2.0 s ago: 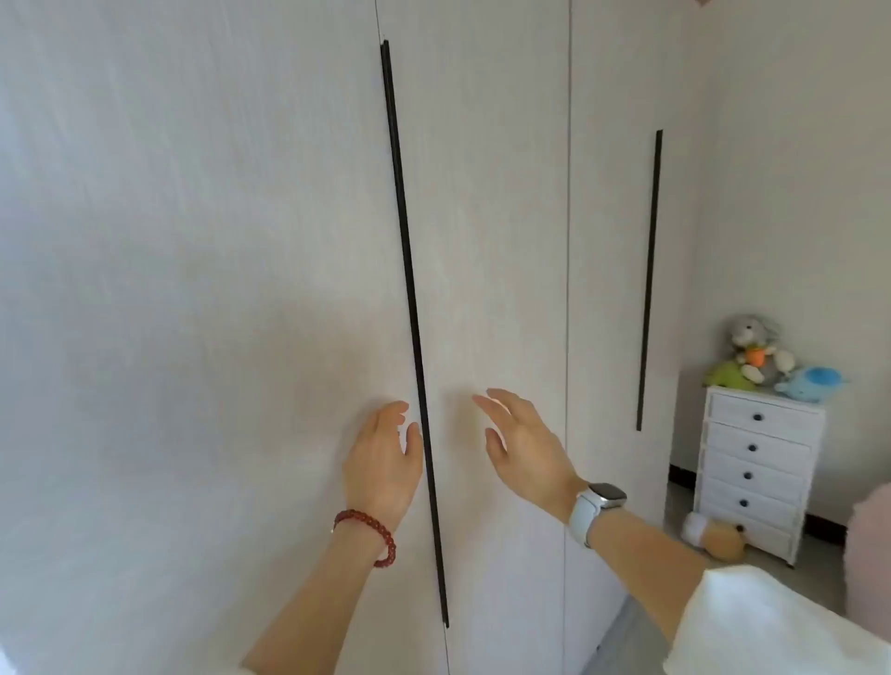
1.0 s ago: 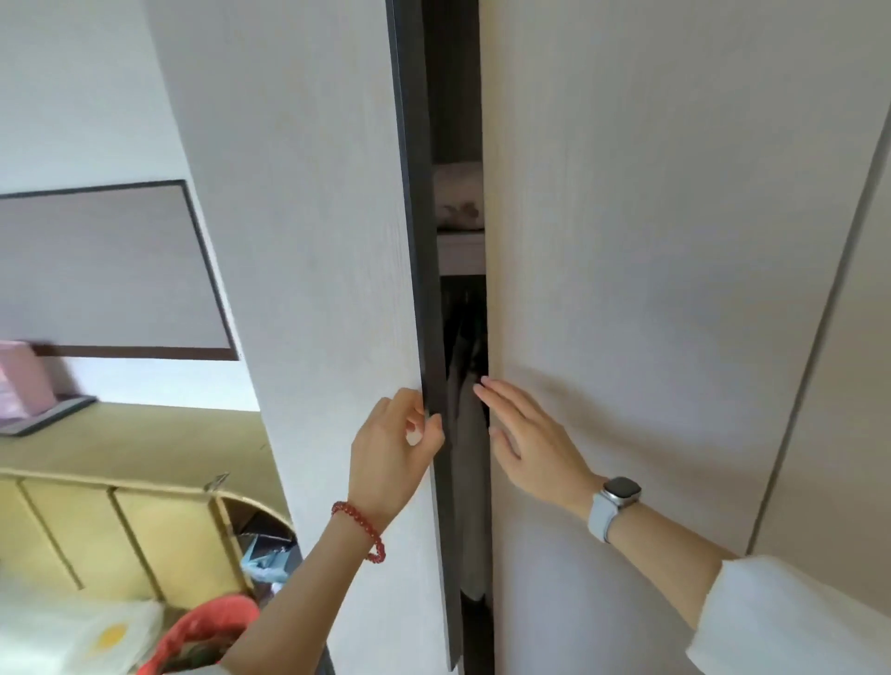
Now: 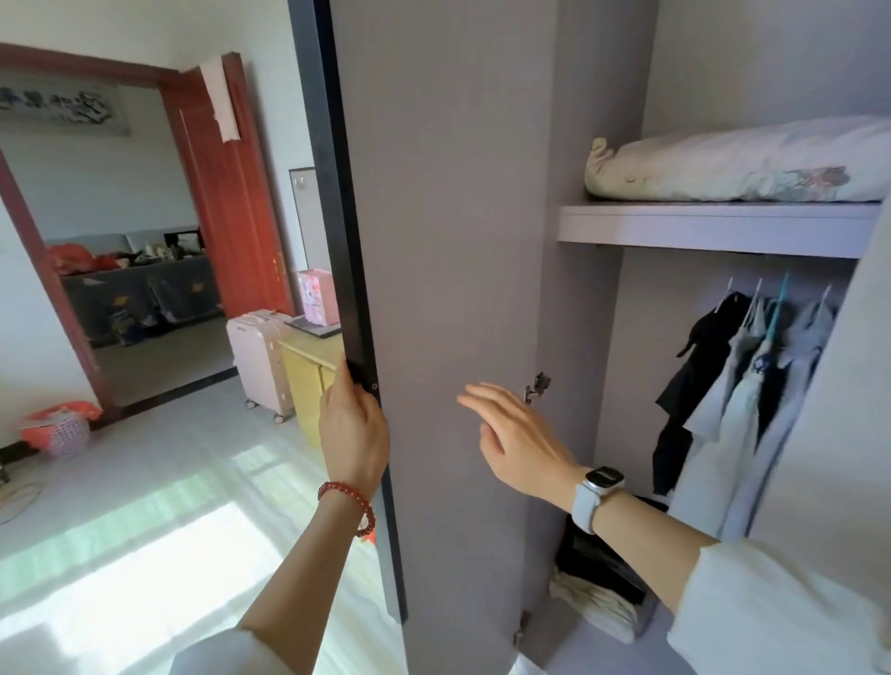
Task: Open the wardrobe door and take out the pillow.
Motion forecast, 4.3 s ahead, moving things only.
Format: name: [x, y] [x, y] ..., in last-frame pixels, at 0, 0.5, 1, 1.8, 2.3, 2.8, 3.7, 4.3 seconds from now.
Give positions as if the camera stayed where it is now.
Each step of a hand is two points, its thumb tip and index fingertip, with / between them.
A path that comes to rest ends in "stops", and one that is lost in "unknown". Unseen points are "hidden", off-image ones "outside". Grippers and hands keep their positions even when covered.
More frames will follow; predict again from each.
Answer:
pale wardrobe door with black handle: [445, 320] [526, 155] stops
plain pale wardrobe door: [842, 431] [842, 431] outside outside hidden outside stops
pink pillow with strawberry patch: [752, 164] [752, 164] [752, 164] [752, 164] [752, 164] [752, 164] [821, 174] [784, 240]
left hand: [357, 391]/[361, 359] [618, 375]/[621, 339] [883, 285]/[876, 232] outside unknown
right hand: [487, 420]/[464, 391] [751, 382]/[731, 356] outside outside unknown

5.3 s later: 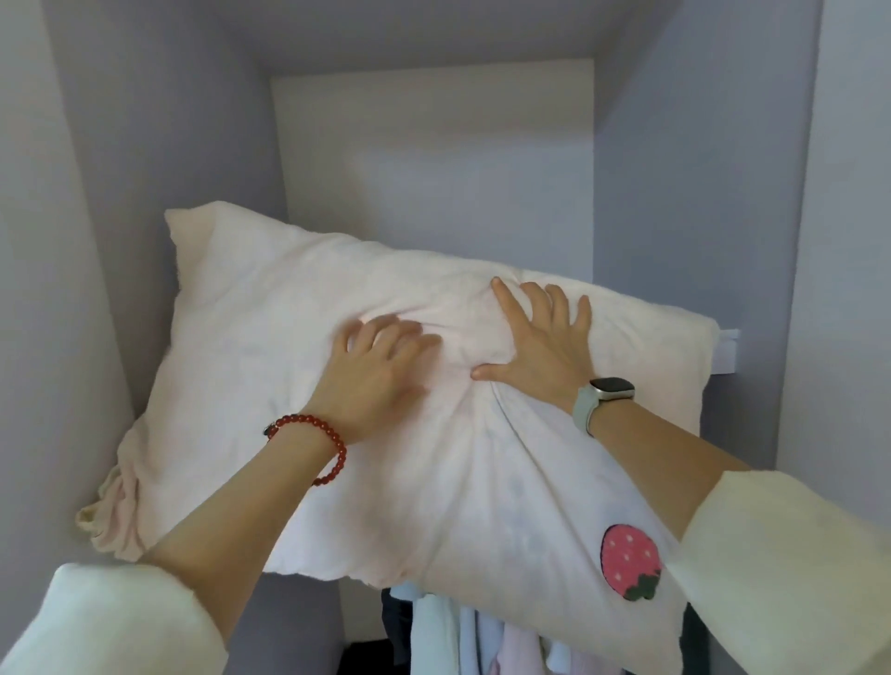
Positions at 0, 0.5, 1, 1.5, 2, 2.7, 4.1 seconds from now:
pale wardrobe door with black handle: [49, 306] [49, 306] [49, 306] [49, 306] [49, 306] [49, 306] outside
plain pale wardrobe door: [842, 278] [842, 278] [842, 278] [842, 278] outside [723, 536] [617, 485]
pink pillow with strawberry patch: [418, 425] [447, 425] [404, 638] outside hidden hidden hidden
left hand: [416, 392]/[431, 339] [451, 355]/[436, 282] [400, 536]/[416, 524] outside outside outside outside
right hand: [469, 371]/[499, 278] [478, 371]/[497, 289] [493, 509]/[491, 448] outside outside outside outside

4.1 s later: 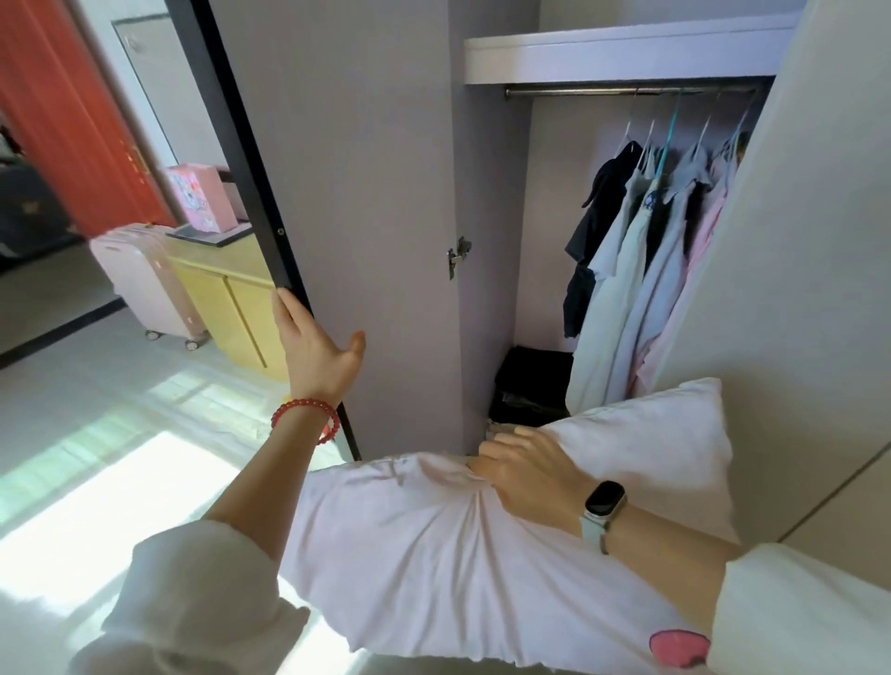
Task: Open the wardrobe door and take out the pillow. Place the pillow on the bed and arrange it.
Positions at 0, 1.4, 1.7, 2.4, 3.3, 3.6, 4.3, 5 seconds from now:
pale wardrobe door with black handle: [355, 223] [565, 136] [569, 131] [574, 175] hidden hidden hidden hidden
pink pillow with strawberry patch: [501, 543] [756, 479] [744, 459] [664, 407] [91, 505] outside hidden hidden
left hand: [359, 332]/[283, 288] [688, 273]/[677, 217] [690, 271]/[701, 211] [631, 371]/[601, 343] [51, 497]/[68, 498] outside unknown
right hand: [502, 484]/[490, 488] [761, 444]/[740, 433] [757, 431]/[740, 416] [704, 373]/[677, 366] [160, 450]/[144, 453] outside unknown

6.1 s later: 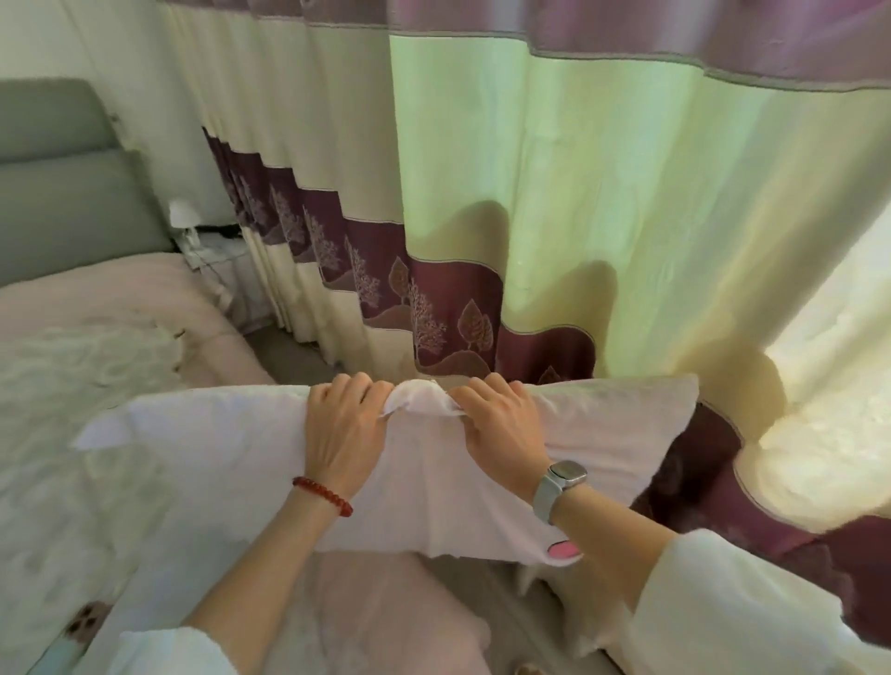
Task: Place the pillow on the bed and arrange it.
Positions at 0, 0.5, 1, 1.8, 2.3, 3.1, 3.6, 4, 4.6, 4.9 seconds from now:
pink pillow with strawberry patch: [411, 466] [362, 363] [232, 285] [138, 171] [66, 163] [28, 225] [43, 261] [48, 264] [56, 259] [57, 262]
left hand: [382, 410]/[382, 405] [303, 335]/[309, 335] [179, 263]/[185, 271] [95, 164]/[100, 158] [21, 159]/[25, 151] [13, 220]/outside [71, 275]/[46, 292] [83, 276]/[64, 294] [79, 272]/[63, 287] [87, 276]/[63, 292]
right hand: [470, 421]/[455, 407] [375, 325]/[362, 319] [250, 261]/[238, 255] [152, 158]/[140, 155] [75, 152]/[66, 150] [50, 215]/[39, 212] [90, 241]/[93, 236] [110, 238]/[108, 239] [118, 236]/[128, 232] [120, 235]/[117, 233]

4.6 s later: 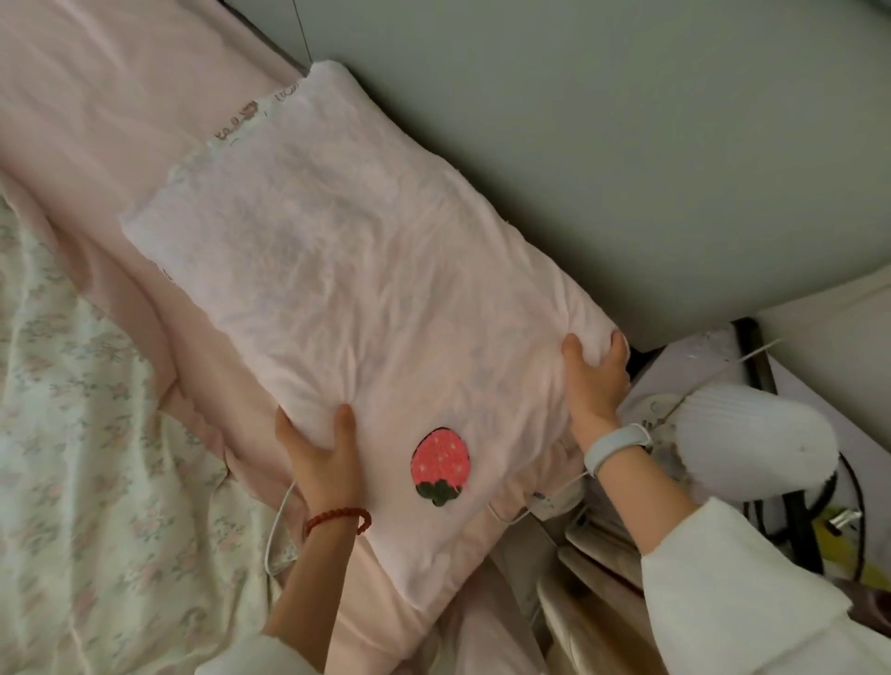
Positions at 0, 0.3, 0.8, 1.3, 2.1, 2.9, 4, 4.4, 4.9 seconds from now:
pink pillow with strawberry patch: [376, 313] [377, 313] [374, 313] [383, 302] [388, 310] [228, 118] stops
left hand: [344, 405]/[287, 399] [356, 408]/[288, 395] [238, 249]/[177, 255] [225, 247]/[173, 247] [419, 442]/[333, 438] [360, 493]/[315, 468] unknown
right hand: [573, 335]/[616, 327] [576, 343]/[591, 314] [367, 171]/[382, 126] [379, 150]/[385, 115] [533, 321]/[565, 289] [456, 370]/[462, 334] unknown

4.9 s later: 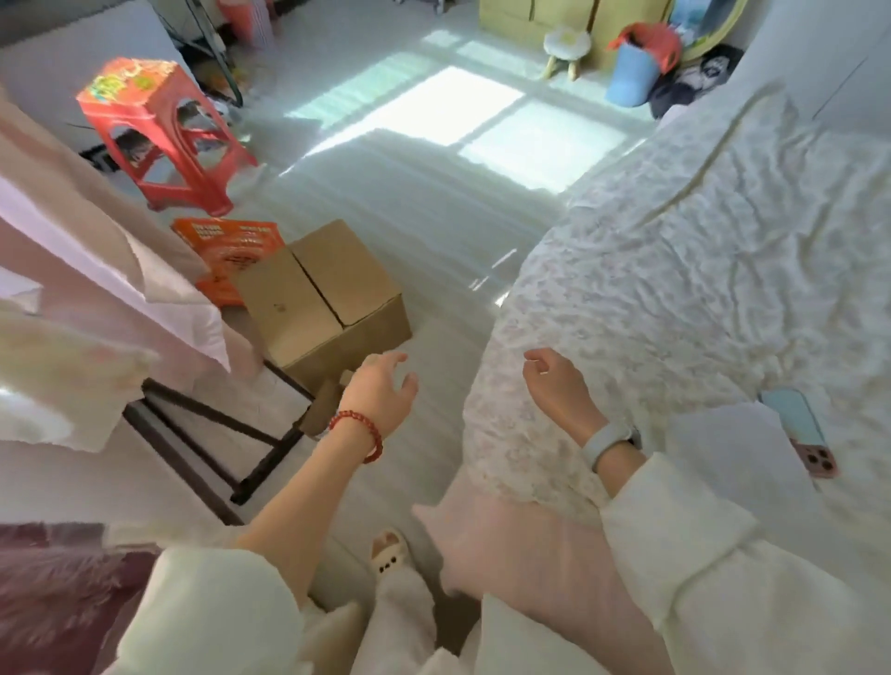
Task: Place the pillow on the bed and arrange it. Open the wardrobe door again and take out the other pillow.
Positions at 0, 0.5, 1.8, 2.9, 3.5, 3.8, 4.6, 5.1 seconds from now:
left hand: [414, 369]/[402, 350] [439, 193]/[441, 185] outside outside outside outside outside outside
right hand: [529, 361]/[524, 352] [516, 217]/[519, 219] outside outside outside outside outside outside

